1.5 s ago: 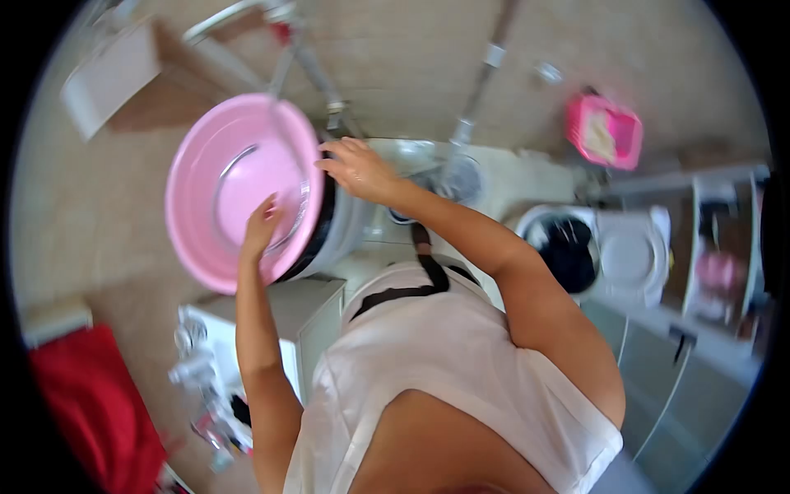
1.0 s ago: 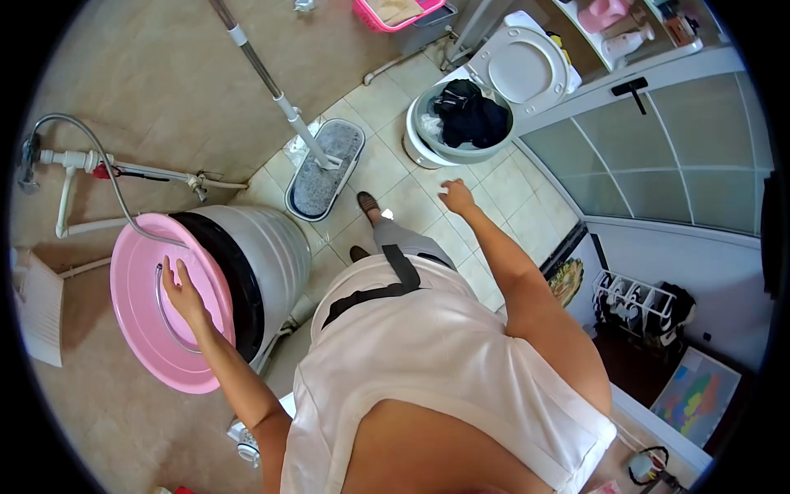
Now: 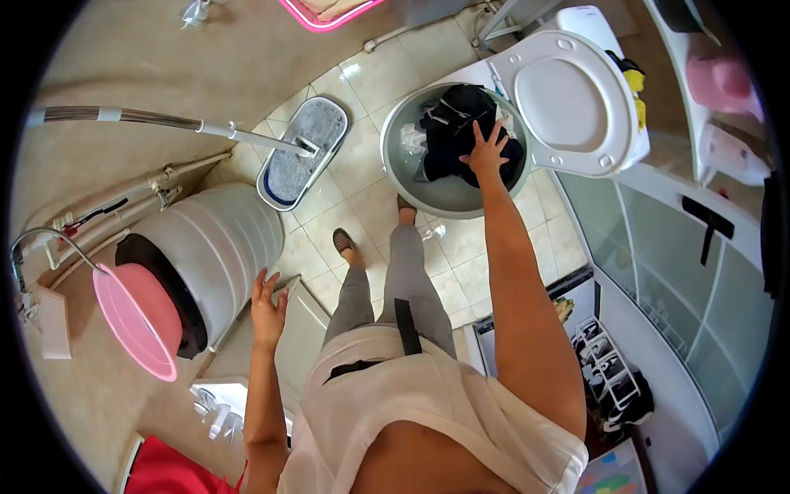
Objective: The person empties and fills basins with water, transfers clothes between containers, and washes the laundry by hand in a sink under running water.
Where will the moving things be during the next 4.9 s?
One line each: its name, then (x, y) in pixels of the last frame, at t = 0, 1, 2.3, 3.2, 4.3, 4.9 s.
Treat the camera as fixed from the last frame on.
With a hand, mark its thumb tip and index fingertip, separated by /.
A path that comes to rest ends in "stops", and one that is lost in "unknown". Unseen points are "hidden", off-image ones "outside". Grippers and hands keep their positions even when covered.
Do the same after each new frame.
navy blue garment: (467, 151) (483, 169) (137, 323) (134, 311) (139, 317) (139, 317)
black and gray garment: (454, 107) (454, 107) (454, 107) (454, 107) (469, 130) (477, 185)
left hand: (283, 291)/(276, 276) (321, 255)/(323, 236) (143, 339)/(140, 326) (110, 353)/(113, 349) (271, 296)/(268, 287) (267, 283)/(270, 269)
right hand: (465, 159)/(476, 123) (501, 233)/(518, 180) (155, 280)/(159, 271) (460, 227)/(465, 223) (447, 170)/(454, 152) (510, 189)/(518, 166)

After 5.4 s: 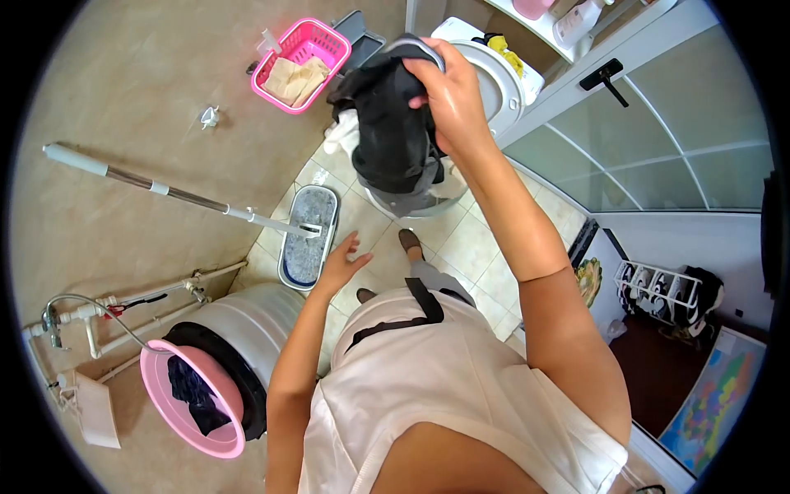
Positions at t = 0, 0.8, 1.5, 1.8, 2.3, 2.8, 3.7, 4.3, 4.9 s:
black and gray garment: (393, 126) (237, 204) (185, 233) (168, 292) (166, 369) (179, 374) (191, 378) (181, 375) (185, 379)
green plastic basin: (417, 191) (417, 191) (417, 191) (417, 191) (417, 191) (417, 191) (417, 191) (420, 167) (410, 177)
left hand: (370, 257)/(355, 234) (169, 243)/(167, 235) (100, 291)/(100, 288) (110, 387)/(114, 387) (152, 433)/(151, 423) unknown
right hand: (409, 59)/(406, 50) (321, 112)/(317, 103) (264, 285)/(263, 232) (223, 265)/(234, 257) (113, 312)/(114, 305) unknown

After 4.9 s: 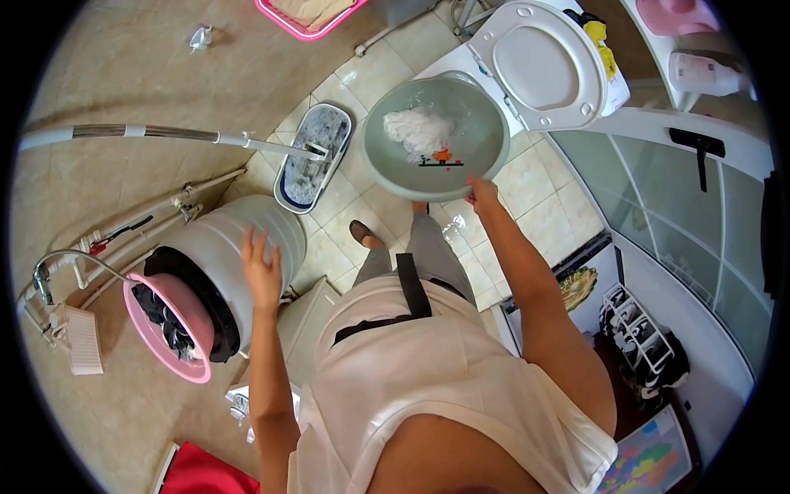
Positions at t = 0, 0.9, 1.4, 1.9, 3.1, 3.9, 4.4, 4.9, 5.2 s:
crumpled white cloth: (417, 130) (313, 190) (208, 230) (133, 336) (167, 323) stops
green plastic basin: (436, 137) (317, 210) (300, 212) (282, 217) (464, 150) (465, 130) (458, 150) (419, 148) (430, 149)
left hand: (276, 248)/(267, 232) (298, 201)/(291, 181) (165, 259)/(170, 245) (124, 347)/(123, 345) (203, 330)/(184, 334) (206, 330)/(183, 335) (207, 330)/(184, 337) (186, 341)/(179, 342) (189, 331)/(185, 326)
right hand: (467, 178)/(470, 177) (390, 232)/(392, 227) (354, 236)/(360, 225) (336, 243)/(342, 236) (486, 137)/(500, 131) (464, 152)/(468, 142) (494, 159)/(516, 156) (481, 151)/(476, 151) (474, 156)/(472, 154)

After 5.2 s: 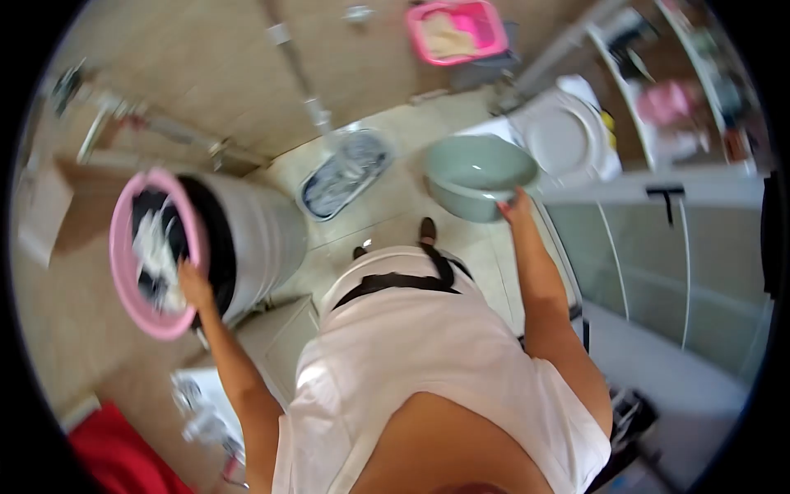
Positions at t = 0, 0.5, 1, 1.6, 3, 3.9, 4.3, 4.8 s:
green plastic basin: (480, 177) (496, 171) (484, 173) (476, 189) hidden hidden hidden hidden
black garment: (271, 456) (271, 456) (271, 456) (271, 456) (280, 462) (282, 455) (280, 476) (281, 465)
left hand: (189, 263)/(184, 258) (196, 265)/(183, 264) (304, 344)/(284, 342) (314, 418)/(301, 425) (272, 468)/(267, 472) stops
right hand: (516, 185)/(510, 187) (529, 191)/(520, 196) (506, 200)/(506, 198) (445, 197)/(446, 193) (270, 460)/(260, 462) (264, 456)/(259, 453) (273, 480)/(270, 478) (268, 455)/(260, 454)

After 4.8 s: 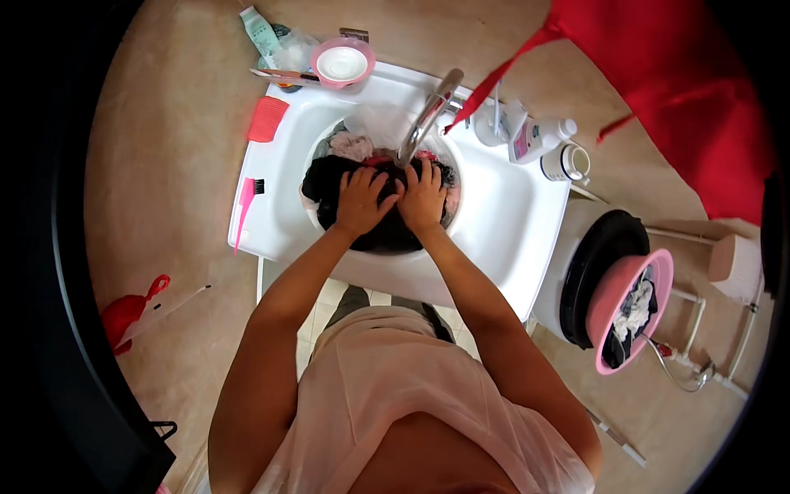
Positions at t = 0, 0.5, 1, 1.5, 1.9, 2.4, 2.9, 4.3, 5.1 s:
black garment: (377, 204) (382, 212) (380, 211) (378, 208) (381, 213) (380, 214) (383, 222) (379, 225) (393, 238)
pale pink garment: (351, 146) (351, 146) (351, 146) (351, 146) (351, 146) (351, 146) (357, 149) (335, 182) (354, 179)
thin white garment: (378, 125) (378, 125) (378, 125) (378, 125) (378, 125) (378, 125) (378, 125) (372, 155) (423, 194)
left hand: (394, 193)/(384, 177) (400, 164)/(392, 154) (405, 187)/(387, 194) (393, 216)/(380, 191) (385, 191)/(377, 181) (390, 178)/(381, 169) (359, 165)/(351, 147) (341, 219)/(331, 202) (404, 233)/(410, 203)
right hand: (401, 183)/(409, 165) (412, 167)/(417, 166) (411, 155)/(413, 166) (406, 208)/(410, 191) (397, 183)/(404, 174) (405, 164)/(409, 168) (404, 212)/(410, 205) (382, 195)/(381, 184) (465, 142)/(464, 117)

